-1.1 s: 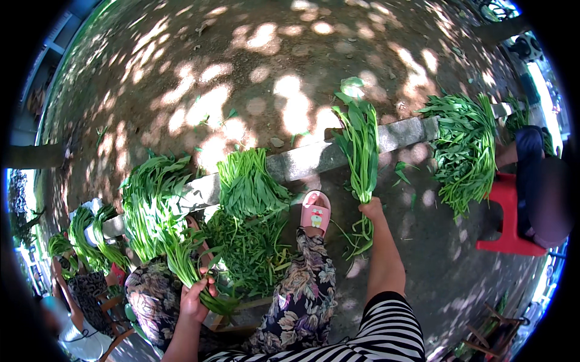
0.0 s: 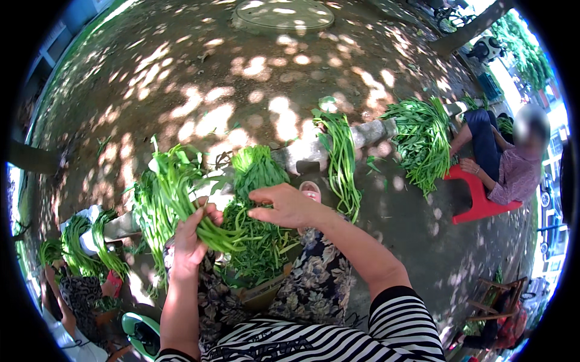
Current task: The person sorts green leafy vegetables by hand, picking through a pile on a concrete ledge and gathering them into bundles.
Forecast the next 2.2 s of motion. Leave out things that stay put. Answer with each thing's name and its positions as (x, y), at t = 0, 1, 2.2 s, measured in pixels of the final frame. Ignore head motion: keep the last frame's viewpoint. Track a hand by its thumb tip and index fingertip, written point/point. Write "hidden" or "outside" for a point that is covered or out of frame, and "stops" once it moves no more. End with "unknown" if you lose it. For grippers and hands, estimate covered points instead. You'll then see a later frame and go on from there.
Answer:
right hand: (253, 214)/(254, 195) (218, 222)/(217, 216) (259, 164)/(256, 164)

